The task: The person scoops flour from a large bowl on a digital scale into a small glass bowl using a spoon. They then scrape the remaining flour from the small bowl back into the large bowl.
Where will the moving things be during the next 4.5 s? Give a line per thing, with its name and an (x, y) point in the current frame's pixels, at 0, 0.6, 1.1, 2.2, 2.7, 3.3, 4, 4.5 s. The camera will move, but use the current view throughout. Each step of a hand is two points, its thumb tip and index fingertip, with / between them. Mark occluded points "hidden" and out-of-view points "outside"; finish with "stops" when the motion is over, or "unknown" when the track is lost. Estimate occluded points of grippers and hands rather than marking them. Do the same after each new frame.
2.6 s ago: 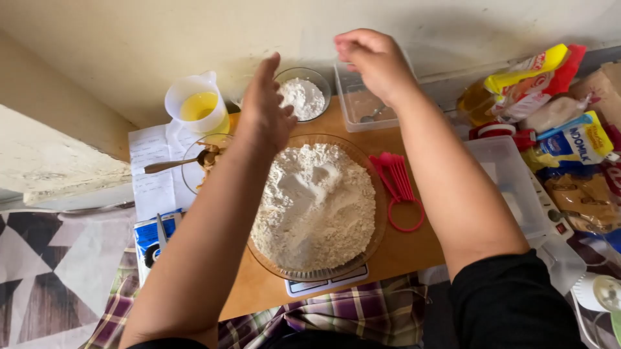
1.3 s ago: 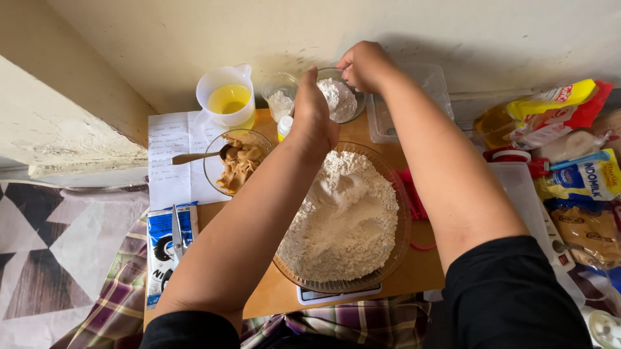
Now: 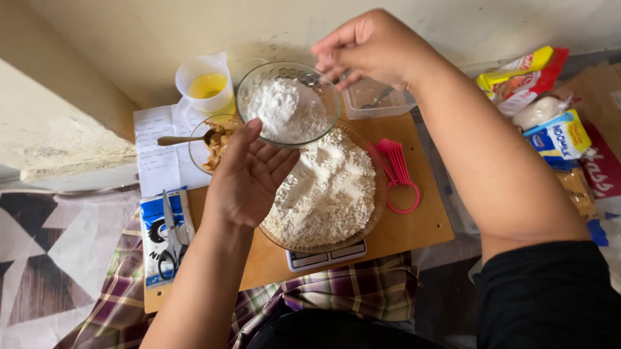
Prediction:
small glass bowl of white powder: (288, 104) (296, 150) (324, 125) (295, 122) (282, 154) stops
silver metal spoon: (376, 99) (376, 102) (374, 99) (315, 78) (274, 143) (281, 137) (283, 143) (292, 139)
left hand: (255, 127)/(270, 119) (261, 173)/(279, 161) (292, 141)/(305, 139) (275, 143)/(276, 147) (254, 182)/(262, 179) (257, 187)/(264, 185) (261, 186)/(270, 184) (255, 185)/(266, 183)
right hand: (322, 60)/(314, 53) (387, 93)/(377, 100) (390, 87)/(378, 101) (349, 79)/(349, 75) (336, 131)/(309, 128) (354, 124)/(319, 121) (344, 130)/(318, 131) (339, 121)/(319, 127)

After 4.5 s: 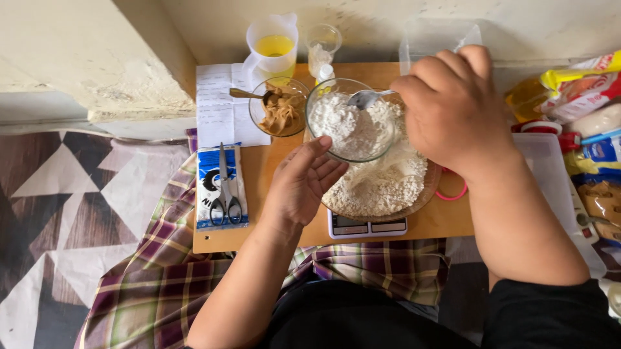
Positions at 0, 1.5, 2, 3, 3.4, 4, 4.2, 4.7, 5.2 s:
small glass bowl of white powder: (350, 120) (352, 164) (362, 167) (360, 166) (354, 159) (349, 157) (348, 156) (349, 154) (356, 142)
silver metal spoon: (376, 95) (402, 148) (415, 150) (412, 148) (405, 140) (399, 138) (399, 137) (400, 135) (405, 124)
left hand: (320, 143)/(327, 145) (315, 188)/(335, 182) (324, 193)/(347, 189) (322, 191)/(345, 190) (315, 185)/(339, 183) (311, 184)/(337, 179) (311, 184)/(335, 179) (312, 183)/(334, 179) (324, 169)/(331, 160)
right hand: (421, 85)/(398, 90) (415, 234)/(406, 224) (387, 235)/(381, 222) (386, 240)/(380, 227) (453, 236)/(444, 213) (385, 232)/(384, 226) (385, 230)/(383, 225) (392, 244)/(383, 232) (455, 145)/(446, 112)

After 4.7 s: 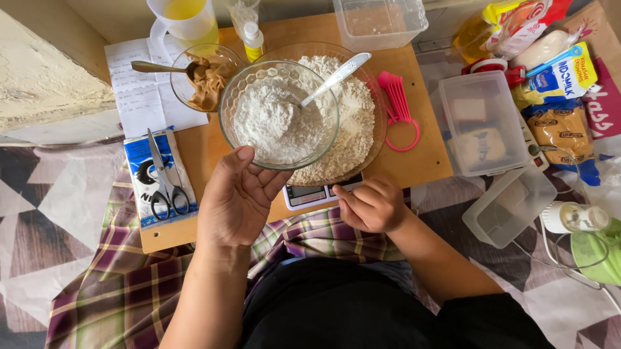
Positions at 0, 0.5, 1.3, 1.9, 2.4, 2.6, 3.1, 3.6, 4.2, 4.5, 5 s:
small glass bowl of white powder: (278, 115) (284, 100) (281, 86) (285, 89) (280, 79) (270, 80) (246, 92) (273, 91) (280, 87) (249, 88) (256, 88)
silver metal spoon: (328, 85) (332, 72) (301, 67) (316, 66) (316, 61) (318, 53) (341, 78) (319, 42) (310, 70) (343, 47) (350, 30)
left hand: (241, 153)/(269, 146) (253, 136)/(264, 125) (253, 120)/(259, 117) (255, 120)/(263, 117) (252, 110)/(258, 107) (243, 114)/(250, 114) (223, 127)/(225, 131) (248, 123)/(247, 129) (257, 116)/(255, 120) (228, 122)/(223, 128) (233, 121)/(228, 130)
right hand: (344, 204)/(335, 193) (381, 84)/(370, 51) (322, 53)/(302, 56) (335, 26)/(327, 45) (333, 22)/(328, 38) outside/(344, 19) (363, 51)/(352, 64) (361, 15)/(346, 22) (326, 29)/(321, 45) outside/(374, 8) (407, 8)/(391, 14)

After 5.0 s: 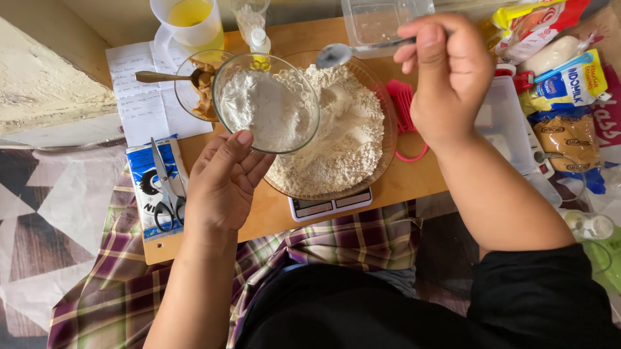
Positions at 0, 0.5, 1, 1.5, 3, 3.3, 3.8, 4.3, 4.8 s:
small glass bowl of white powder: (265, 103) (290, 110) (291, 108) (284, 111) (286, 118) (289, 116) (293, 115) (271, 113) (245, 116)
silver metal spoon: (367, 48) (319, 86) (334, 93) (362, 67) (330, 93) (335, 101) (335, 99) (343, 59) (328, 92)
left hand: (242, 136)/(236, 145) (264, 140)/(263, 141) (263, 138)/(268, 138) (256, 143)/(259, 143) (259, 148)/(259, 152) (262, 145)/(267, 145) (269, 142)/(272, 142) (245, 146)/(242, 151) (220, 153)/(222, 158)
right hand: (429, 29)/(410, 32) (341, 52)/(329, 67) (358, 52)/(351, 67) (404, 17)/(392, 35) (372, 87)/(354, 85) (370, 73)/(350, 86) (360, 64)/(345, 79) (384, 14)/(378, 27) (356, 74)/(343, 81)

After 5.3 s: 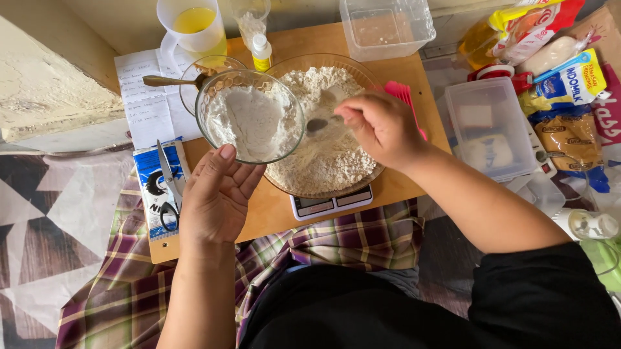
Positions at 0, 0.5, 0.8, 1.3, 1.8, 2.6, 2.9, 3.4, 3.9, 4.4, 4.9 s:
small glass bowl of white powder: (250, 116) (252, 117) (254, 117) (258, 117) (256, 115) (284, 110) (283, 107) (282, 109) (249, 109) (262, 110) (291, 120)
silver metal spoon: (330, 120) (320, 99) (336, 120) (358, 98) (313, 154) (335, 100) (333, 120) (322, 113) (351, 92) (354, 75) (306, 81)
left hand: (224, 153)/(235, 155) (225, 153)/(235, 157) (227, 154)/(236, 159) (232, 152)/(240, 157) (231, 148)/(237, 155) (263, 138)/(262, 135) (268, 130)/(266, 129) (266, 139)/(261, 136) (234, 147)/(227, 152) (247, 145)/(235, 143) (266, 149)/(259, 153)
right hand: (346, 109)/(339, 116) (349, 100)/(340, 100) (361, 117)/(351, 123) (390, 96)/(380, 95) (326, 181)/(317, 174) (376, 83)/(360, 89) (360, 93)/(345, 104) (355, 81)/(344, 94) (388, 63)/(376, 74) (402, 75)/(390, 72) (350, 67)/(337, 71)

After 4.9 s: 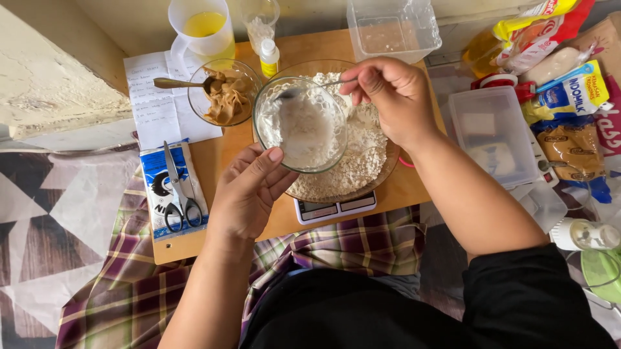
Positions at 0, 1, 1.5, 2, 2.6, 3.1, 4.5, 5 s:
small glass bowl of white powder: (300, 125) (301, 121) (276, 121) (272, 119) (260, 115) (264, 114) (332, 147) (300, 148)
silver metal spoon: (316, 87) (330, 123) (365, 84) (338, 108) hidden hidden (315, 109) (349, 86)
left hand: (275, 154)/(268, 157) (280, 147)/(282, 144) (257, 155)/(250, 151) (253, 152)/(255, 144) (240, 150)/(246, 145) (245, 148)/(250, 142) (284, 131)/(282, 154) (250, 149)/(275, 155)
right hand: (361, 75)/(347, 79) (352, 85)/(344, 95) (407, 49)/(400, 59) (371, 120)/(358, 116) (341, 165)/(329, 154) (343, 174)/(330, 166) (308, 68)/(311, 88) (368, 28)/(366, 39)

